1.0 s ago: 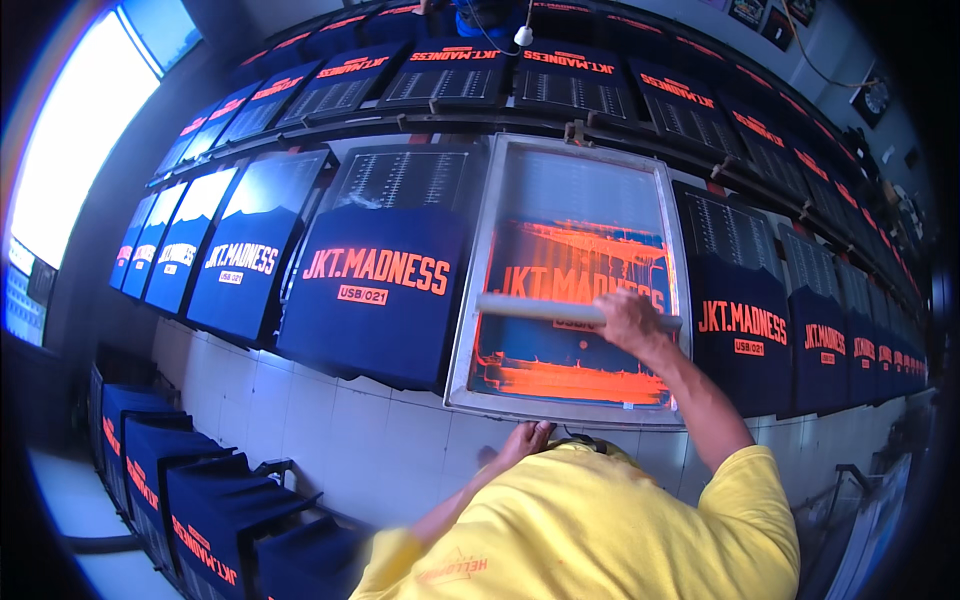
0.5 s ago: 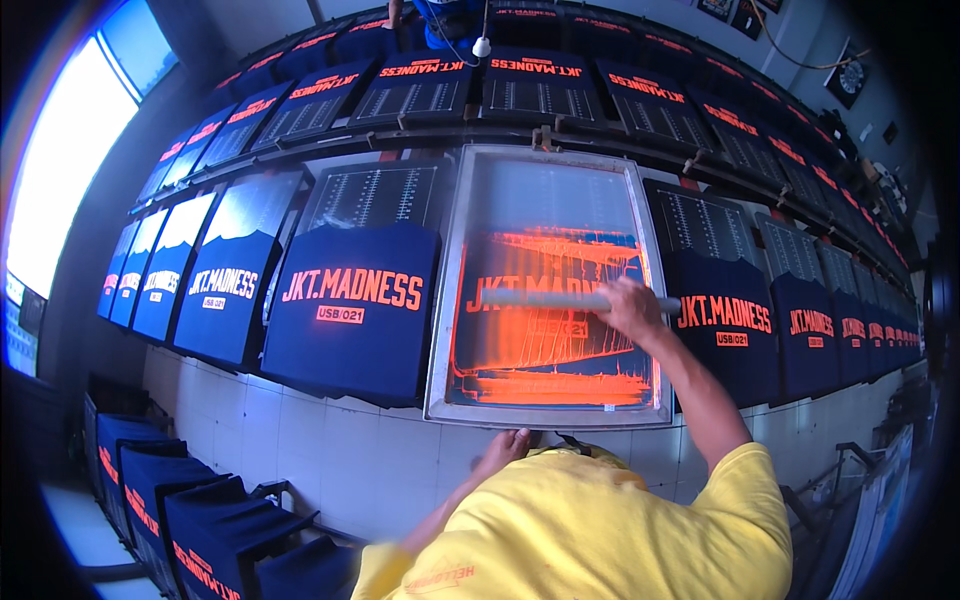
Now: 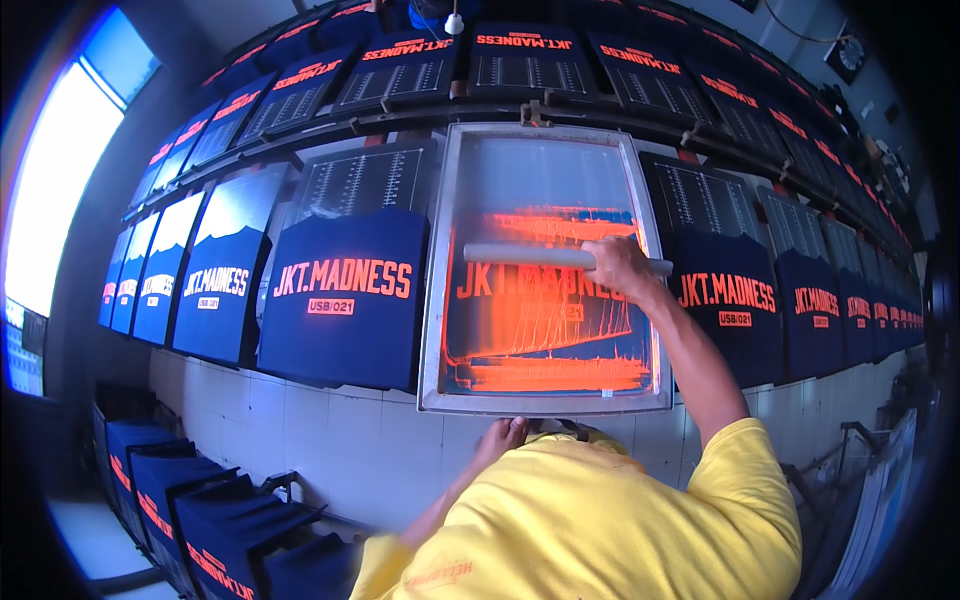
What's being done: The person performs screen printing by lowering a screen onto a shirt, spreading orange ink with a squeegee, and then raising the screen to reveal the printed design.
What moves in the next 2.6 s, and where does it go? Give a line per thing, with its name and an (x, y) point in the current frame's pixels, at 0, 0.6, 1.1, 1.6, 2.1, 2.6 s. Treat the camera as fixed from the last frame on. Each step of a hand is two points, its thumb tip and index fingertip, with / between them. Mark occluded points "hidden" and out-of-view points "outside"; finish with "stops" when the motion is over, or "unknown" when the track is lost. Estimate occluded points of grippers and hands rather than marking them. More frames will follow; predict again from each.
squeegee with metal handle: (567, 258) (556, 389) stops
left hand: (521, 415)/(520, 435) (522, 410)/(517, 430) (502, 436)/(500, 441) (417, 365)/(416, 357) (417, 363)/(418, 361) (462, 403)/(456, 377)
right hand: (588, 271)/(592, 258) (574, 416)/(581, 390) (614, 378)/(626, 358) (663, 348)/(665, 341) (663, 347)/(664, 341) (635, 402)/(644, 370)

